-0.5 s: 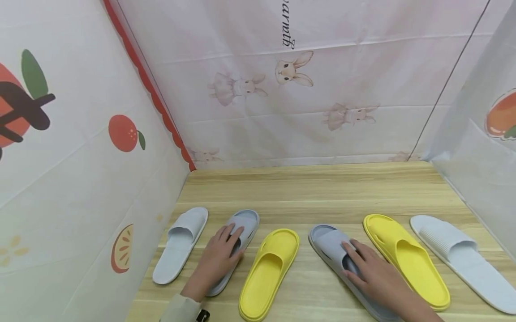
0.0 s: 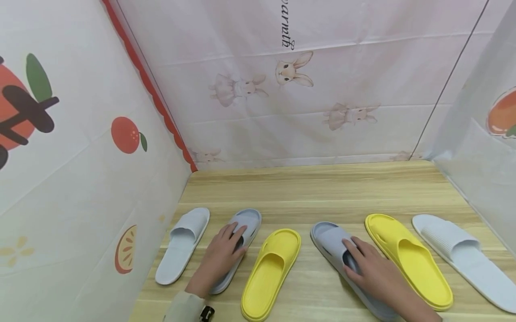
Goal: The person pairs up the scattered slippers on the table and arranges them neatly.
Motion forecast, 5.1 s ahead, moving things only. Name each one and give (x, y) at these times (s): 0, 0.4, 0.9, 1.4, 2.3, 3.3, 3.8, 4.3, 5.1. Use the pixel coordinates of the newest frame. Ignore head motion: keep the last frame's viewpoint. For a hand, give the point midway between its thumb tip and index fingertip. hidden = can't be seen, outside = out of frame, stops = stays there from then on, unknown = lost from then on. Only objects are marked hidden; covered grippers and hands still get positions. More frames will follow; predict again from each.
gray slipper: (235, 248) (237, 244) (244, 235) (250, 227) (258, 216) (264, 206) (267, 203) (270, 199) (277, 195)
gray slipper: (352, 266) (350, 261) (347, 255) (347, 249) (344, 235) (341, 218) (339, 212) (336, 208) (331, 201)
left hand: (243, 236) (246, 233) (252, 222) (257, 215) (265, 203) (271, 192) (274, 190) (278, 186) (284, 182)
right hand: (339, 253) (338, 247) (337, 239) (337, 234) (335, 220) (331, 204) (328, 198) (326, 194) (321, 188)

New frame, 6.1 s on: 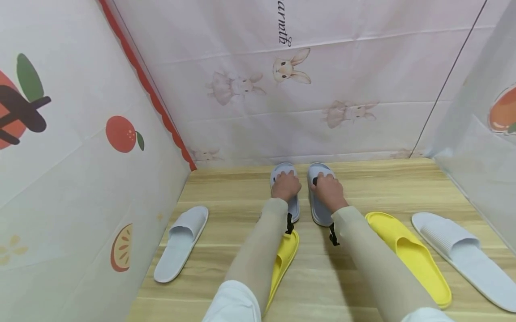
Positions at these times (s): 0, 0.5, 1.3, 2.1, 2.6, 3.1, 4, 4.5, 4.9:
yellow slipper: (281, 265) (281, 265) (281, 265) (281, 265) (281, 265) (281, 265) (281, 265) (281, 265) (259, 286)
left hand: (290, 175) (297, 174) (297, 174) (295, 173) (293, 182) (293, 199) (288, 228) (284, 244) (278, 249)
right hand: (312, 180) (310, 179) (310, 177) (312, 176) (320, 177) (333, 195) (364, 225) (379, 232) (388, 238)

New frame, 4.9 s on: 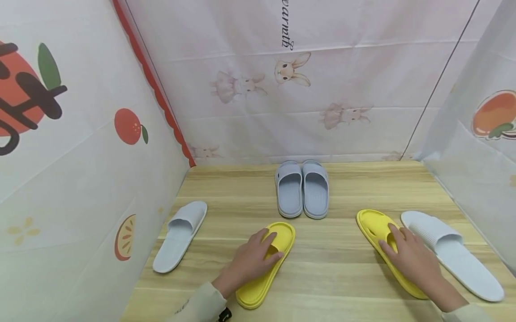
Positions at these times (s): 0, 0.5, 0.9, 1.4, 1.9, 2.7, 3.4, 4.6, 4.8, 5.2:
yellow slipper: (265, 263) (265, 263) (262, 266) (261, 266) (260, 269) (249, 268) (244, 256) (236, 230) (234, 225) (235, 217)
yellow slipper: (393, 251) (387, 254) (376, 258) (349, 262) (325, 261) (294, 257) (278, 252) (263, 229) (263, 224) (261, 216)
left hand: (275, 242) (274, 244) (270, 246) (267, 246) (266, 247) (250, 244) (244, 234) (237, 208) (236, 204) (235, 198)
right hand: (379, 233) (374, 237) (364, 242) (337, 248) (314, 248) (281, 244) (265, 236) (253, 215) (252, 210) (252, 203)

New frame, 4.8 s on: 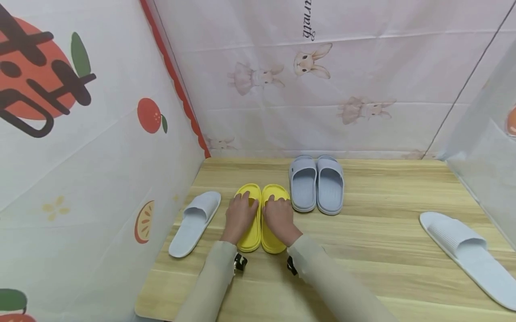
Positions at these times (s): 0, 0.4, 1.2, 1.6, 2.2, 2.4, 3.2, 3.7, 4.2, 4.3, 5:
yellow slipper: (248, 216) (248, 209) (250, 199) (250, 192) (251, 187) (251, 186) (252, 181) stops
yellow slipper: (276, 217) (274, 210) (274, 199) (273, 192) (274, 187) (275, 186) (275, 181) stops
left hand: (249, 196) (249, 190) (251, 180) (251, 175) (252, 170) (253, 168) (254, 164) (255, 161) (247, 167) (245, 170) (218, 188)
right hand: (265, 203) (265, 196) (265, 185) (265, 181) (267, 179) (267, 177) (268, 172) (268, 169) (274, 166) (276, 168) (312, 179)

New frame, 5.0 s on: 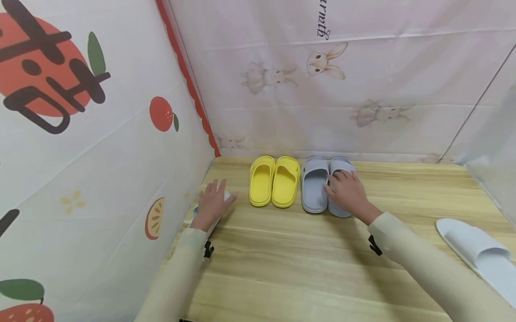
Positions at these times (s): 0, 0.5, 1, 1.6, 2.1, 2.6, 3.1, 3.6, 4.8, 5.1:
white slipper: (205, 221) (205, 221) (205, 222) (207, 223) (209, 228) (217, 235) (233, 239) (245, 238) (281, 234) (290, 235)
white slipper: (489, 265) (489, 265) (489, 265) (488, 264) (484, 264) (487, 266) (487, 267) (490, 269) (477, 273) (474, 274)
left hand: (227, 187) (220, 197) (215, 202) (216, 206) (218, 216) (226, 223) (244, 229) (258, 230) (295, 231) (304, 232)
right hand: (323, 181) (363, 193) (429, 214) (456, 231) (457, 230) (466, 235) (467, 238) (469, 239) (454, 243) (451, 243)

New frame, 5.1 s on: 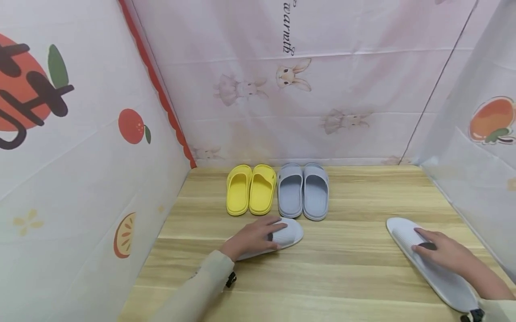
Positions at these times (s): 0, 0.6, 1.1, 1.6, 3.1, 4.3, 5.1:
white slipper: (267, 239) (280, 240) (295, 243) (309, 248) (349, 245) (357, 241) (357, 239)
white slipper: (430, 261) (421, 263) (414, 264) (409, 264) (395, 261) (394, 253) (393, 251)
left hand: (280, 235) (295, 237) (311, 239) (327, 240) (360, 225) (360, 222) (363, 231)
right hand: (410, 235) (400, 239) (394, 240) (390, 241) (381, 235) (383, 229) (379, 239)

